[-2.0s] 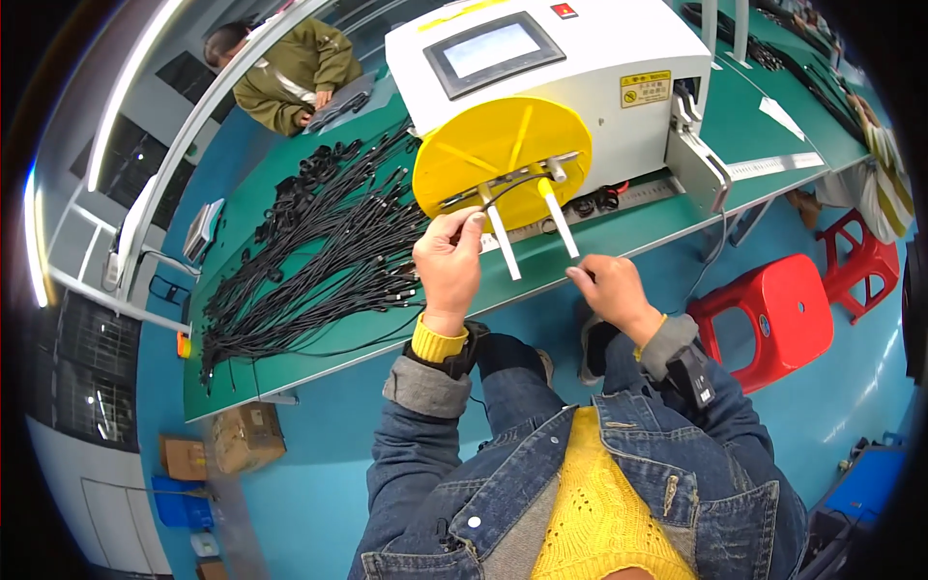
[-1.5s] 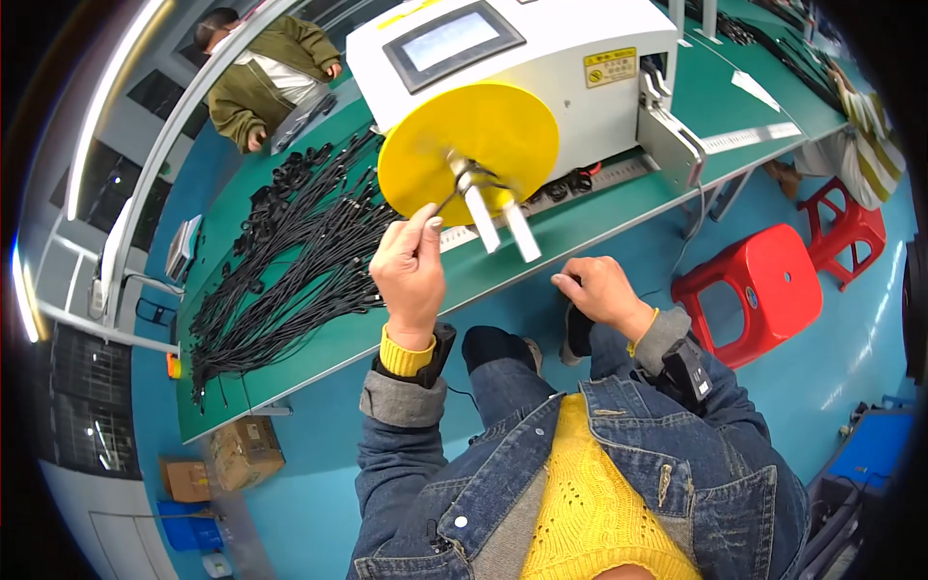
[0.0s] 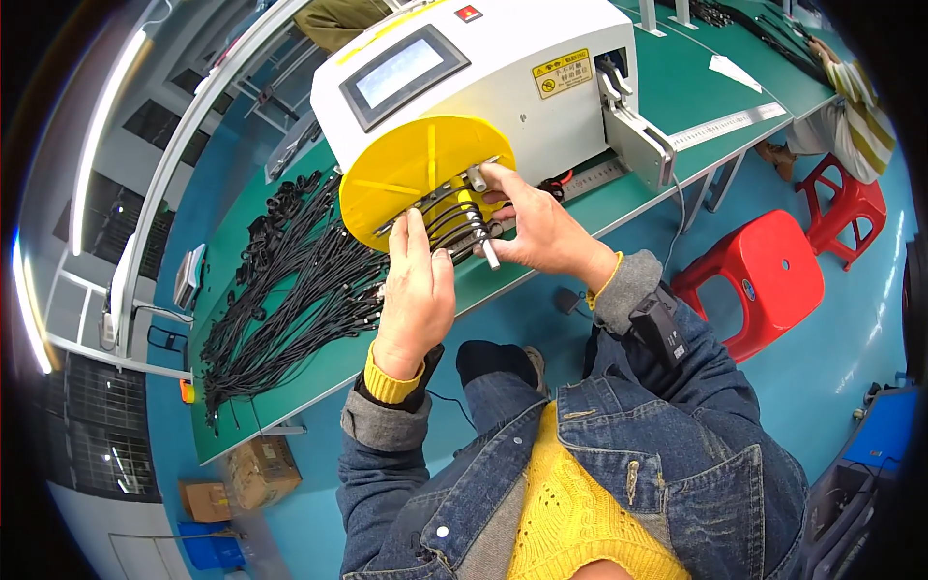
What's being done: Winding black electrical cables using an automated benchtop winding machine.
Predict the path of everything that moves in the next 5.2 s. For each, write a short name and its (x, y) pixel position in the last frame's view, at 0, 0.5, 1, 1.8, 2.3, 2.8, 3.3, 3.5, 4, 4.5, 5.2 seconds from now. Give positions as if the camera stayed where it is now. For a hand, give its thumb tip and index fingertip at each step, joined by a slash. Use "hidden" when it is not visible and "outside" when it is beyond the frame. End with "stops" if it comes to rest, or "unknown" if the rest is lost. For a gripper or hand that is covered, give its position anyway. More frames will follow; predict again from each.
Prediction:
black cable: (455, 229) (457, 233) (463, 232) (525, 379) (527, 363) (506, 354) (459, 341) (468, 340) (507, 354) (520, 357) (513, 373)
small black elastic band: hidden hidden hidden hidden hidden hidden (475, 301) (498, 335) (538, 336) (521, 353) hidden
left hand: (438, 255)/(413, 211) (441, 247)/(418, 223) (463, 251)/(440, 238) (535, 351)/(549, 372) (546, 380)/(537, 389) (526, 369)/(524, 374) (489, 342)/(489, 341) (491, 335)/(490, 336) (527, 366)/(527, 367) (535, 375)/(540, 371) (479, 335)/(530, 360)
right hand: (481, 246)/(481, 172) (480, 254)/(480, 199) (477, 252)/(482, 207) (530, 357)/(532, 345) (526, 363)/(523, 356) (515, 355)/(512, 342) (481, 300)/(489, 301) (498, 333)/(508, 342) (543, 343)/(530, 343) (522, 372)/(512, 348) (521, 355)/(529, 346)

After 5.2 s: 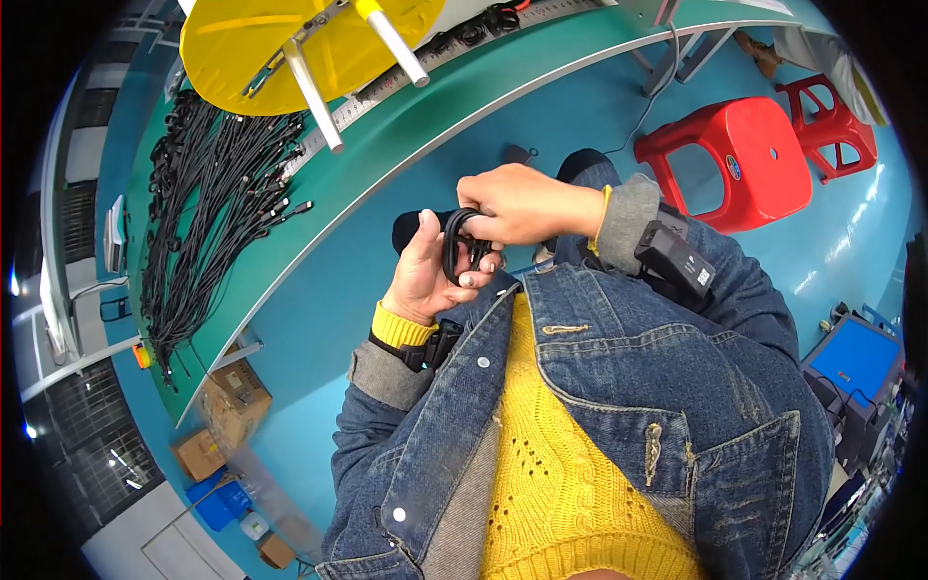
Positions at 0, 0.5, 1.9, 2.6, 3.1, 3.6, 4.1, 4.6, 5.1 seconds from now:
black cable: hidden hidden hidden (206, 279) (298, 290) (302, 113) (286, 59) (275, 93) (330, 58)
left hand: (414, 201)/(485, 229) (458, 219)/(488, 244) (219, 227)/(213, 219) (215, 283)/(210, 273) (350, 280)/(357, 262) (336, 109)/(345, 111) (297, 61)/(299, 61) (279, 107)/(274, 95) (297, 125)/(285, 104)
right hand: (472, 222)/(482, 210) (484, 232)/(488, 218) (491, 247)/(513, 252) (484, 231)/(490, 229) (438, 229)/(391, 205) (475, 47)/(459, 20) (409, 6)/(426, 1) (502, 104)/(516, 107) (501, 124)/(515, 126)

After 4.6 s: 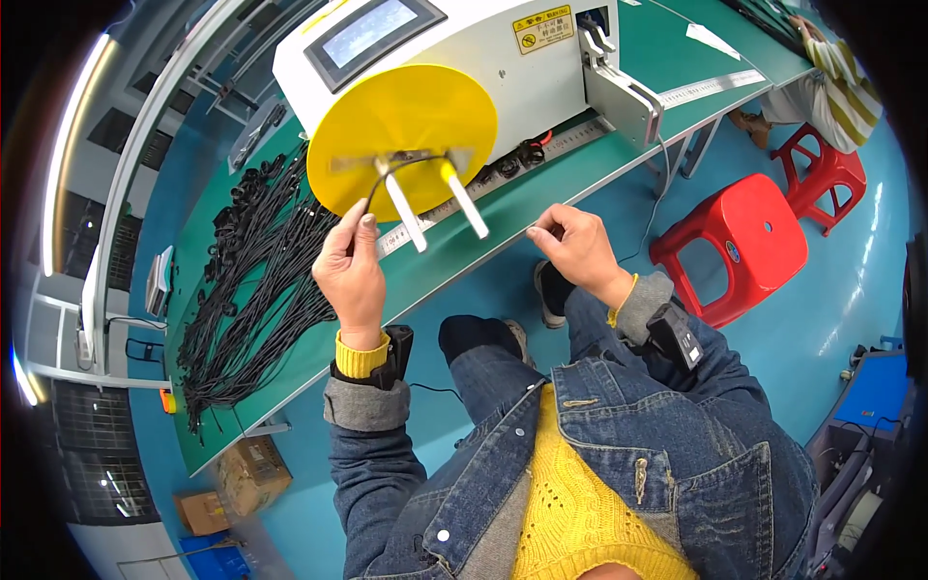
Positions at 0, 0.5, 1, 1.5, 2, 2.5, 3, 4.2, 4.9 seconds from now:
black cable: (367, 206) (416, 189) (431, 194) (439, 202) (431, 190) (442, 199) (465, 218) (510, 356) (516, 344)
left hand: (371, 218)/(366, 207) (389, 237)/(381, 219) (416, 234)/(401, 204) (424, 219)/(397, 183) (425, 216)/(380, 170) (436, 215)/(422, 190) (468, 238)/(449, 233) (535, 331)/(537, 351) (536, 346)/(537, 358)
right hand: (534, 229)/(544, 231) (533, 245)/(543, 246) (519, 244)/(531, 242) (475, 236)/(500, 213) (467, 204)/(478, 162) (448, 229)/(451, 164) (467, 230)/(481, 197) (523, 331)/(523, 316) (522, 333)/(519, 330)

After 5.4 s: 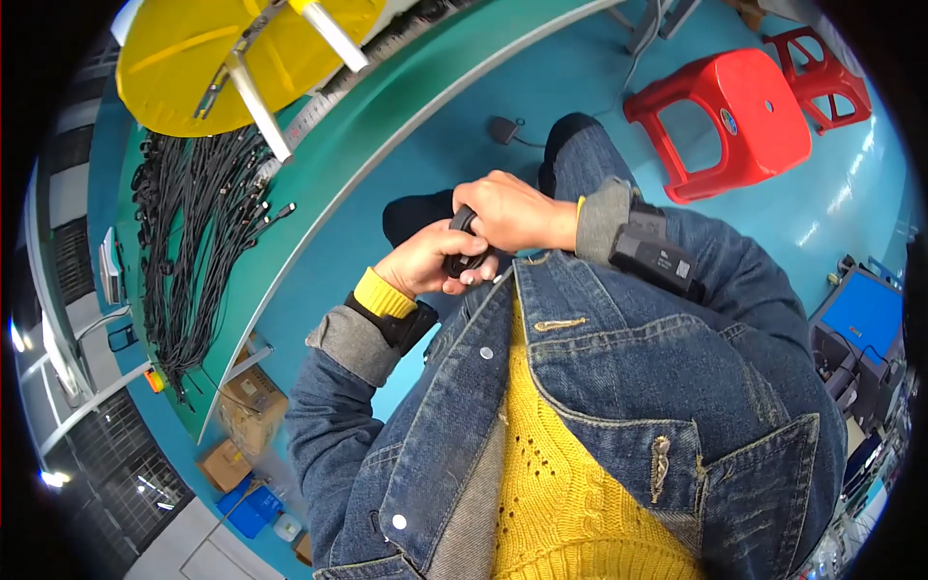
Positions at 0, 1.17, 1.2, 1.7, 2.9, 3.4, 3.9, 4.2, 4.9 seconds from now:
black cable: (463, 242) (417, 200) (416, 199) (362, 157) (473, 181) (442, 177) (452, 217) hidden hidden
left hand: (486, 240)/(493, 252) (454, 201)/(451, 205) (454, 199)/(451, 204) (398, 143)/(400, 146) (508, 199)/(500, 182) (395, 164)/(476, 146) (479, 234)/(486, 196) (485, 211)/(479, 202) (63, 332)/(46, 313)
right hand: (473, 223)/(472, 218) (388, 35)/(385, 46) (387, 34)/(384, 44) (409, 106)/(409, 117) (488, 216)/(456, 169) (515, 147)/(508, 147) (412, 192)/(454, 173) (415, 230)/(448, 198) (493, 227)/(511, 227)

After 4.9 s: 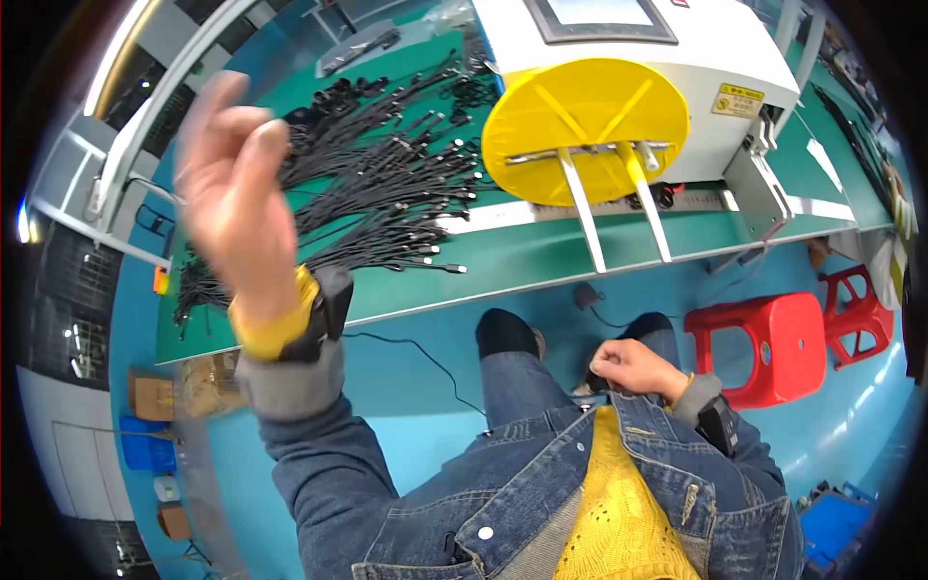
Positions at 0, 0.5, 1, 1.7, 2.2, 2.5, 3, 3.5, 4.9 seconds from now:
black cable: hidden hidden hidden hidden hidden hidden (233, 259) (339, 338) (522, 177)
left hand: (250, 159)/(233, 117) (66, 384)/(56, 236) unknown
right hand: (585, 367)/(592, 373) (584, 350)/(589, 351) (573, 389)/(575, 388) (581, 374)/(584, 375) (606, 355)/(611, 359) (593, 351)/(598, 354) (589, 353)/(596, 357) (580, 357)/(583, 329) (632, 212)/(640, 221)

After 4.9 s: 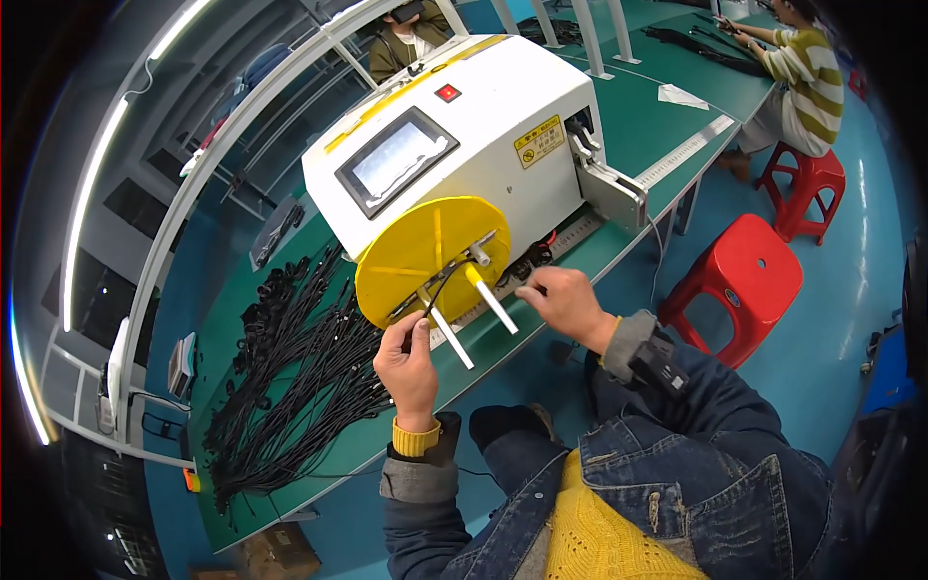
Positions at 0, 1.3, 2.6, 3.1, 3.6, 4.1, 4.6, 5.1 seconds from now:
black cable: (420, 319) (467, 321) (480, 313) (485, 314) (525, 370) (532, 416) (548, 414) (539, 392)
left hand: (422, 320)/(421, 313) (456, 357)/(442, 335) (475, 341)/(439, 310) (480, 329)/(460, 309) (522, 385)/(506, 371) (540, 408)/(551, 397) (570, 410)/(574, 411) (552, 381)/(554, 406)
right hand: (522, 291)/(534, 292) (575, 340)/(584, 342) (493, 340)/(489, 277) (493, 327)/(497, 295) (516, 365)/(531, 346) (533, 406)/(534, 392) (555, 405)/(556, 389) (535, 391)/(532, 380)

